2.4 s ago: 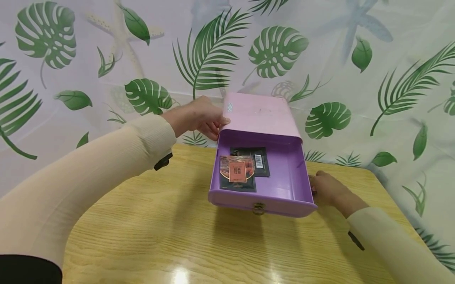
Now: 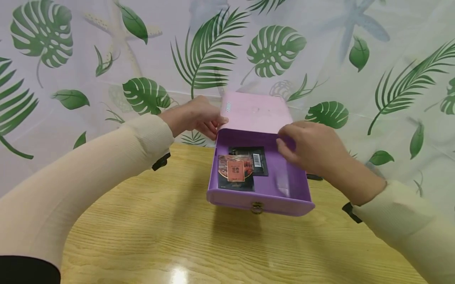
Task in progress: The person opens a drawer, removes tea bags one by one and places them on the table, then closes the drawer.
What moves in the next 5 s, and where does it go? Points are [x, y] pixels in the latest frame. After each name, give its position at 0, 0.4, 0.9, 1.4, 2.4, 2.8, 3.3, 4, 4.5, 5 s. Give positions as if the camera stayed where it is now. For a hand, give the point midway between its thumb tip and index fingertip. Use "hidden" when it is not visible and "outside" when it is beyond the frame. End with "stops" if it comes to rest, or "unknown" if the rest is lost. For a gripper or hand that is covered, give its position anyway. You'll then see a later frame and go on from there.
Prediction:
red and black tea bag: [235, 171] [235, 171] [235, 170] [234, 168] [241, 154] [244, 149] [256, 141] [286, 127] [311, 120] [330, 133]
right hand: [283, 140] [248, 174] [241, 177] [240, 175] [249, 155] [255, 149] [266, 144] [292, 132] [313, 126] [334, 136]

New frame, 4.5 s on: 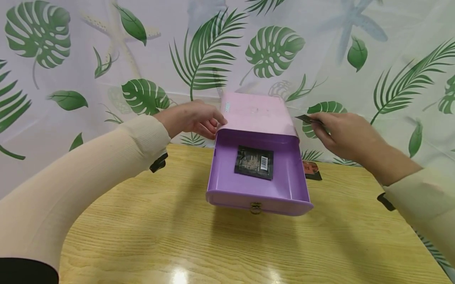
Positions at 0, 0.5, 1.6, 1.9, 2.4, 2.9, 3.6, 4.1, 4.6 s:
red and black tea bag: [309, 120] [329, 133] [337, 169] [339, 175] [334, 175] [331, 172] [325, 169] [316, 167] hidden
right hand: [312, 126] [333, 136] [343, 166] [344, 173] [338, 180] [331, 179] [316, 173] [305, 173] unknown

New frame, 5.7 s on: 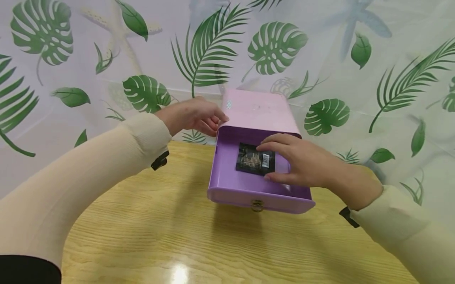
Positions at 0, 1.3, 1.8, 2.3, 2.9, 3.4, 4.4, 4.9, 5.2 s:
green and black tea bag: [255, 159] [258, 152] [273, 137] [298, 121] [344, 105] [353, 121] [349, 166] [341, 167] [336, 167]
right hand: [267, 161] [263, 151] [278, 141] [308, 131] [342, 120] [357, 127] [349, 166] unknown

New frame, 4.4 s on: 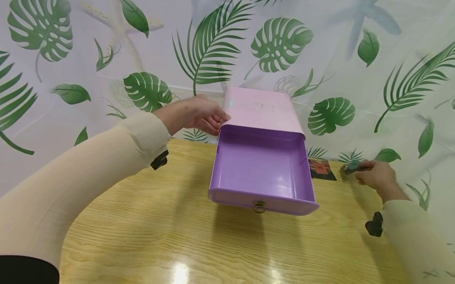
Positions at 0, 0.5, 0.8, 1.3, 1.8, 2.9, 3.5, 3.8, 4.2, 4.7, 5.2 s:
green and black tea bag: [353, 166] [345, 167] [340, 168] [336, 165] stops

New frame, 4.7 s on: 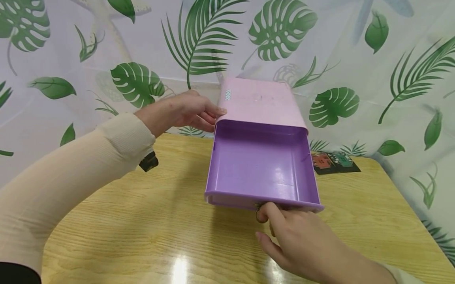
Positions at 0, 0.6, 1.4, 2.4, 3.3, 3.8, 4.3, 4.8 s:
purple drawer with ring pull: [262, 166] [262, 163] [263, 142] [262, 132] stops
left hand: [230, 117] [230, 117] [230, 118] [230, 117] [224, 139] stops
right hand: [263, 221] [263, 215] [264, 180] [266, 160] [265, 148] [264, 153] [261, 171] [260, 172]

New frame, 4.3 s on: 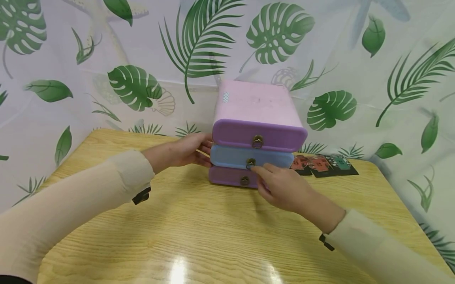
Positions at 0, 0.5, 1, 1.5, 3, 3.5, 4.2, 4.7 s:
blue drawer with ring pull: [252, 158] [252, 159] [253, 161] [253, 164] [253, 170] [254, 173] [253, 178] [252, 182]
right hand: [259, 173] [258, 175] [258, 177] [258, 181] [260, 196] [262, 203] [261, 212] [261, 222]

